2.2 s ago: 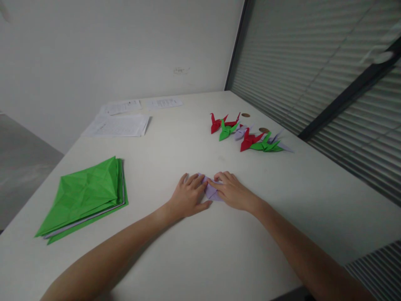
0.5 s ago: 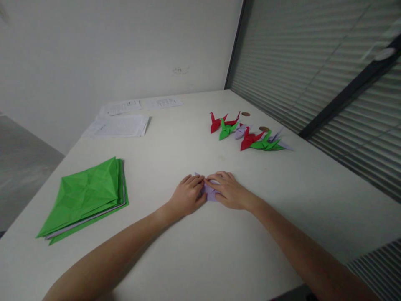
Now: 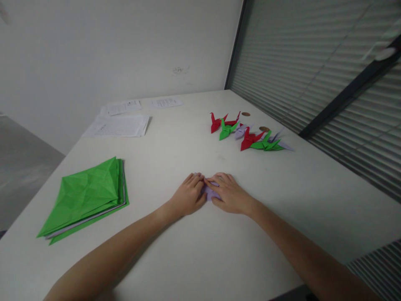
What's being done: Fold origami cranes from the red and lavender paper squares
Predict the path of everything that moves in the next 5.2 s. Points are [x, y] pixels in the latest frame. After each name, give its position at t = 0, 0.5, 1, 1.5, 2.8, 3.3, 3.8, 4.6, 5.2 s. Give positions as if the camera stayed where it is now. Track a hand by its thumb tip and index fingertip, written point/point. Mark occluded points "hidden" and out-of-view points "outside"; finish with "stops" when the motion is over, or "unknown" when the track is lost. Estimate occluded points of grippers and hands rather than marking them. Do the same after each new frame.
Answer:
left hand: [205, 194]/[207, 185] [205, 194]/[206, 185] [206, 194]/[208, 181] [205, 194]/[209, 182] [208, 199]/[212, 194] [208, 200]/[214, 197] [207, 202]/[213, 197] [204, 210]/[207, 202] [207, 213]/[214, 197]
right hand: [212, 197]/[204, 184] [215, 206]/[211, 185] [213, 207]/[211, 185] [208, 210]/[207, 184] [215, 193]/[213, 194] [214, 184]/[217, 188] [214, 184]/[219, 188] [215, 185]/[219, 188] [220, 185]/[226, 184]

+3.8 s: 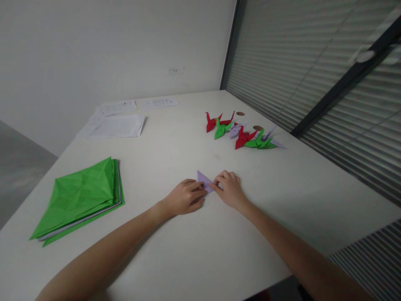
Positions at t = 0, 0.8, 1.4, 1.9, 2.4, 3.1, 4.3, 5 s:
left hand: [203, 200]/[208, 195] [200, 208]/[203, 200] [203, 210]/[210, 195] [203, 211]/[210, 196] [203, 209]/[210, 185] [211, 210]/[214, 194] [206, 204]/[208, 198] [204, 194]/[209, 192]
right hand: [210, 182]/[215, 187] [211, 184]/[214, 186] [216, 183]/[221, 182] [216, 185]/[220, 178] [213, 192]/[212, 194] [216, 188]/[213, 184] [214, 196]/[211, 198] [210, 187]/[213, 189]

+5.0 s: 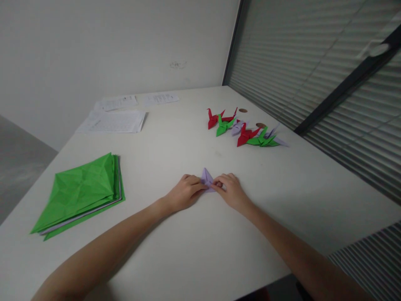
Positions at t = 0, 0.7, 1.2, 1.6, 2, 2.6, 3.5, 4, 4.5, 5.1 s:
partly folded lavender paper: [207, 181] [207, 180] [208, 179] [206, 183] [206, 184] [206, 183] [206, 169] [205, 169] [203, 171] [203, 173]
left hand: [204, 191]/[209, 190] [199, 200]/[207, 192] [200, 200]/[209, 192] [200, 200]/[206, 191] [200, 199]/[207, 192] [199, 197]/[208, 193] [197, 191]/[205, 180] [198, 193]/[205, 187] [197, 190]/[202, 181] [198, 190]/[203, 174]
right hand: [210, 184]/[213, 187] [210, 184]/[213, 186] [214, 183]/[219, 181] [214, 193]/[221, 197] [217, 189]/[211, 189] [216, 188]/[212, 185] [208, 176]/[213, 176] [208, 176]/[211, 170] [212, 175]/[206, 173] [210, 178]/[205, 176]

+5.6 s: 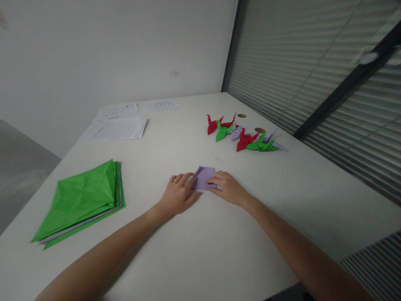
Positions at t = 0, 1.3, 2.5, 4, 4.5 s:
partly folded lavender paper: [203, 179] [202, 185] [209, 194] [216, 203] [216, 204]
left hand: [199, 192]/[199, 180] [203, 205]/[204, 184] [202, 198]/[204, 182] [201, 210]/[208, 201] [202, 212]/[209, 201]
right hand: [207, 188]/[206, 186] [211, 190]/[207, 191] [211, 188]/[206, 184] [217, 199]/[209, 198] [212, 195]/[207, 192]

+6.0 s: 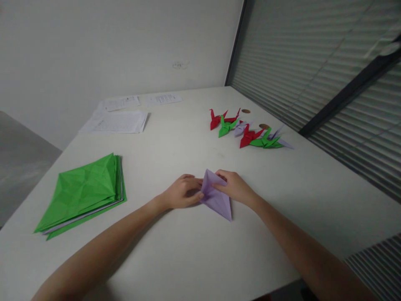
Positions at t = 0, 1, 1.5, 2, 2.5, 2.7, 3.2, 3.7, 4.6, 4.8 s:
partly folded lavender paper: [215, 194] [207, 183] [203, 178] [200, 179] [201, 182] [203, 184] [203, 185] [199, 182] [198, 180] [199, 179]
left hand: [205, 196]/[206, 195] [218, 208]/[209, 193] [208, 199]/[207, 189] [200, 194]/[201, 192] [200, 195]/[204, 191] [199, 197]/[203, 198] [204, 192]/[207, 187] [209, 205]/[207, 195] stops
right hand: [212, 184]/[215, 183] [213, 184]/[217, 158] [212, 184]/[203, 171] [215, 186]/[213, 188] [215, 183]/[214, 185] [215, 184]/[214, 187] [214, 186]/[215, 188] [215, 184]/[213, 184] [218, 181]/[215, 176] [219, 181]/[214, 176]

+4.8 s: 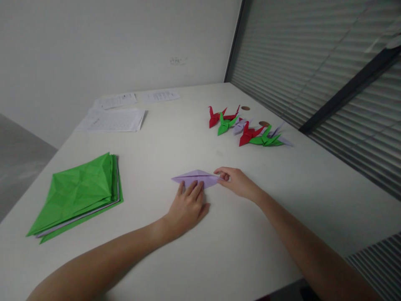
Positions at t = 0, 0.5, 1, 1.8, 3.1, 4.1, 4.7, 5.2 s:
partly folded lavender paper: [197, 178] [200, 179] [199, 178] [199, 178] [200, 178] [203, 185] [207, 188] [205, 181]
left hand: [207, 204]/[205, 193] [198, 188]/[200, 173] [198, 188]/[196, 179] [198, 188]/[197, 179] [200, 190]/[203, 177] [204, 191]/[202, 183] [204, 192]/[207, 181] [199, 189]/[204, 182]
right hand: [218, 180]/[213, 175] [215, 178]/[208, 176] [219, 176]/[218, 180] [210, 187]/[204, 174] [209, 189]/[202, 180] [210, 183]/[206, 184] [213, 180]/[212, 178] [207, 188]/[198, 179]

